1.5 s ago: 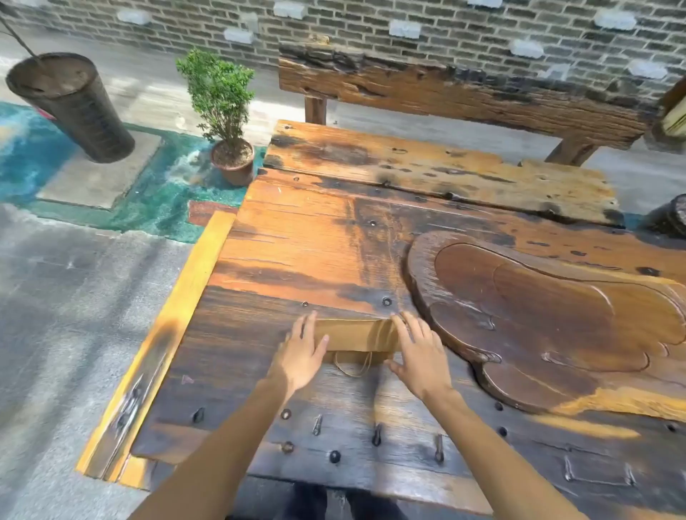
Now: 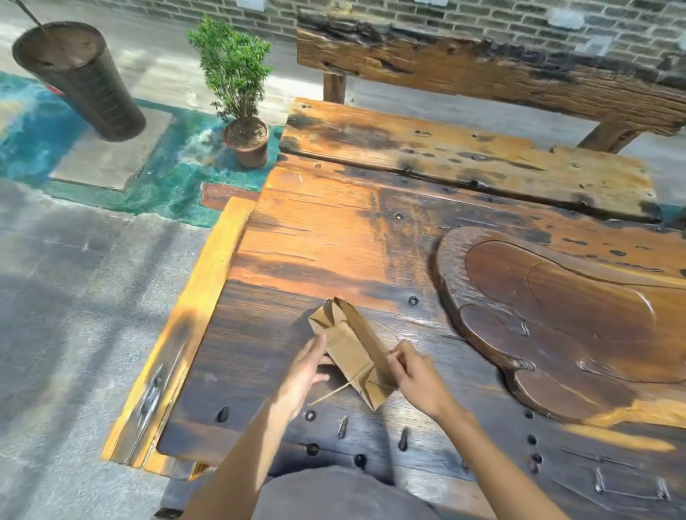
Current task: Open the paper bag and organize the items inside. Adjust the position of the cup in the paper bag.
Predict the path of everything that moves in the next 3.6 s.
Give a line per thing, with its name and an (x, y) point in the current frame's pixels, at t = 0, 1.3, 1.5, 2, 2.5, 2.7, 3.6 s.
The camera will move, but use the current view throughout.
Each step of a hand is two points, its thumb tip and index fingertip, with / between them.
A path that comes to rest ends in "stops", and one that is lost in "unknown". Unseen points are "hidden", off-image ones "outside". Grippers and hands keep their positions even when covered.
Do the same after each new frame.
brown paper bag: (353, 352) (374, 340) (381, 336) (378, 336) (376, 329) (374, 326) (383, 334)
white paper napkin: hidden hidden (354, 319) (354, 319) (346, 311) (341, 308) (355, 323)
left hand: (328, 333)/(330, 332) (365, 361)/(351, 307) (353, 359)/(340, 309) (318, 355)/(312, 306) (328, 350)/(321, 302) (326, 348)/(321, 301) (337, 348)/(329, 308)
right hand: (387, 358)/(393, 366) (382, 345)/(371, 330) (381, 361)/(375, 337) (394, 356)/(400, 317) (371, 336)/(371, 328) (352, 337)/(355, 323) (365, 325)/(366, 323)

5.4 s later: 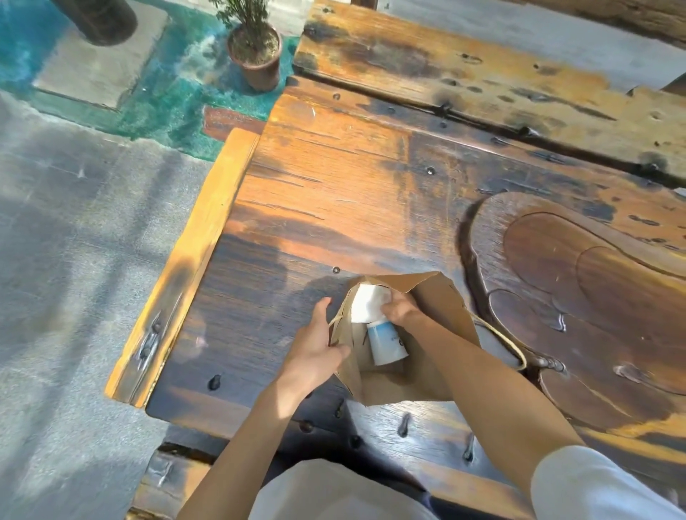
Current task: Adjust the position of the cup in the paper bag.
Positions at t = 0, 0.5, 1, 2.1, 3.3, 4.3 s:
brown paper bag: (401, 339) (399, 332) (400, 325) (412, 333) (404, 326) (413, 328)
white and blue paper cup: (386, 342) (386, 342) (386, 342) (401, 330) (390, 307) (390, 307)
white paper napkin: (370, 303) (366, 296) (362, 303) (401, 286) stops
left hand: (346, 347)/(332, 293) (346, 341)/(333, 289) (355, 334)/(340, 289) (350, 348)/(339, 298) (367, 333)/(341, 282) (370, 328)/(344, 282)
right hand: (384, 306)/(383, 297) (379, 297)/(380, 295) (388, 305)/(390, 302) (414, 321)/(399, 311) (380, 328)/(370, 320) (392, 330)/(373, 324)

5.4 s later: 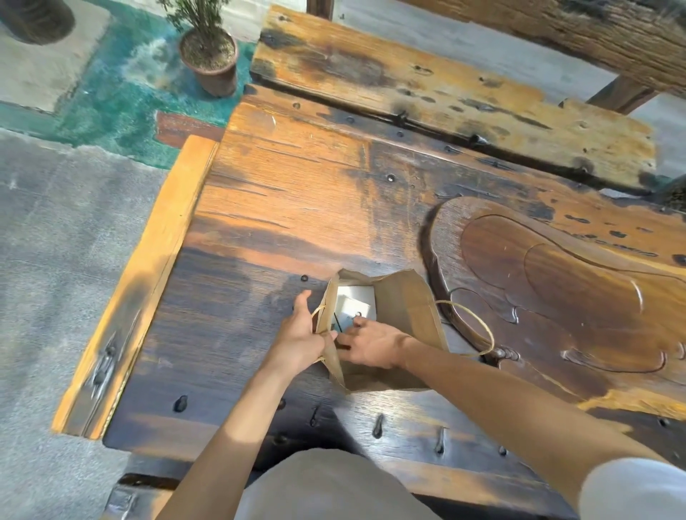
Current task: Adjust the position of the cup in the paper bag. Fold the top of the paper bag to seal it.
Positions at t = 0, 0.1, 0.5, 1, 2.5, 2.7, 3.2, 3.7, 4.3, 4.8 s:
white and blue paper cup: (352, 314) (352, 314) (352, 314) (375, 335) (372, 334) (370, 332) (369, 337) (369, 337) (369, 337) hidden
thin black stirrer: (340, 327) (340, 328) (343, 323) (357, 339) hidden hidden hidden hidden hidden hidden
left hand: (334, 334)/(311, 288) (334, 334)/(312, 289) (334, 333)/(312, 289) (339, 339)/(323, 290) (341, 335)/(323, 291) (342, 335)/(326, 290) (349, 334)/(333, 288) (352, 326)/(349, 303) (350, 339)/(346, 313) (352, 298)/(372, 317)
right hand: (370, 349)/(338, 345) (366, 352)/(338, 349) (358, 355)/(343, 353) (395, 327)/(381, 315) (384, 355)/(366, 340) (374, 352)/(362, 337) (386, 340)/(378, 328) (431, 360)/(467, 323) (423, 387)/(405, 325) (401, 317)/(394, 312)

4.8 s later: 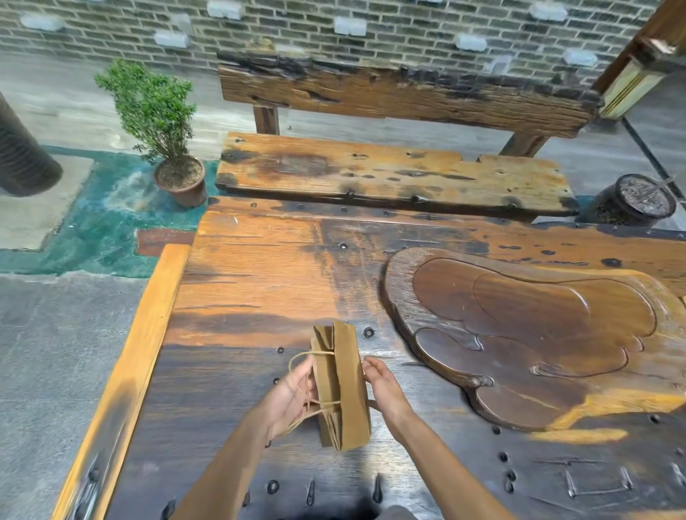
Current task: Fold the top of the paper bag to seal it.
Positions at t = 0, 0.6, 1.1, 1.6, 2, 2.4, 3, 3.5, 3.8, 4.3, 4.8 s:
brown paper bag: (341, 385) (337, 389) (330, 399) (338, 413) (343, 415) (345, 423) (345, 422) (343, 427) (339, 432) (341, 435) (343, 408)
left hand: (314, 356)/(337, 371) (277, 344)/(318, 360) (316, 365)/(326, 323) (313, 425)/(318, 386) (322, 431)/(307, 392) (320, 453)/(311, 395) (306, 450)/(306, 411) (325, 432)/(337, 409) (310, 425)/(322, 413) (297, 438)/(295, 447) (299, 385)/(295, 385)
right hand: (363, 365)/(358, 362) (342, 379)/(352, 364) (350, 413)/(333, 369) (365, 428)/(354, 402) (385, 431)/(379, 402) (381, 443)/(379, 408) (379, 442)/(377, 408) (363, 432)/(349, 413) (361, 427)/(360, 419) (385, 435)/(383, 435) (391, 390)/(413, 408)

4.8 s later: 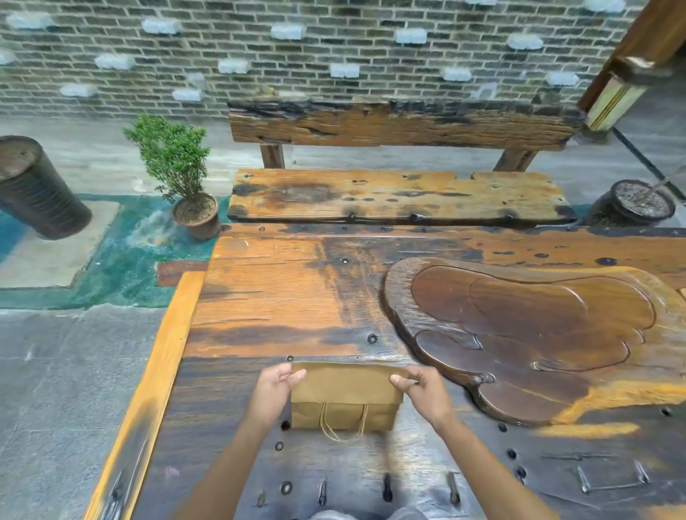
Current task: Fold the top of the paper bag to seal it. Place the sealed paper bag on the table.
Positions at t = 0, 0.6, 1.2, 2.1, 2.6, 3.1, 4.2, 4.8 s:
brown paper bag: (345, 398) (364, 227) (401, 85) outside hidden hidden hidden outside
left hand: (304, 378)/(301, 378) (288, 179)/(276, 195) outside outside outside unknown
right hand: (390, 381)/(410, 395) (446, 174)/(450, 191) outside/(577, 13) unknown

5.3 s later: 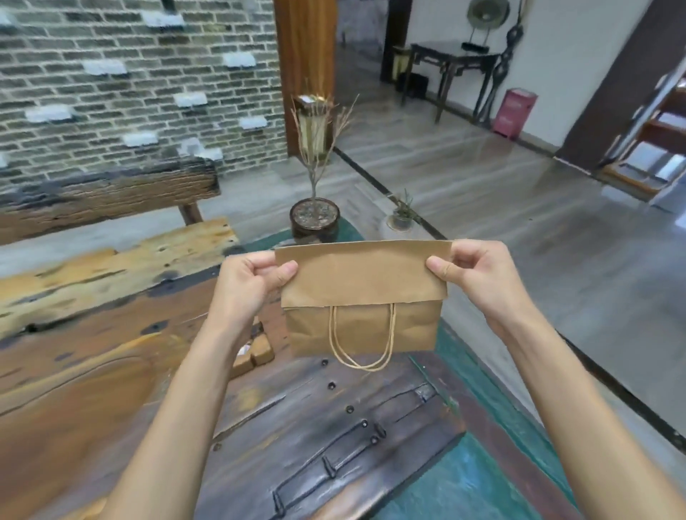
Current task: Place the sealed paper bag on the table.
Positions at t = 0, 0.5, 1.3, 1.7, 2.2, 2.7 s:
brown paper bag: (362, 298) (258, 327) (269, 362) (272, 379) stops
left hand: (299, 266)/(304, 267) (209, 323)/(174, 343) (236, 375)/(234, 378) (232, 396)/(233, 394) (264, 376)/(262, 384) (244, 384)/(239, 397)
right hand: (426, 261)/(458, 280) (294, 291)/(311, 293) (300, 339)/(306, 339) (303, 358)/(301, 357) (270, 374)/(278, 379) (299, 357)/(304, 359)

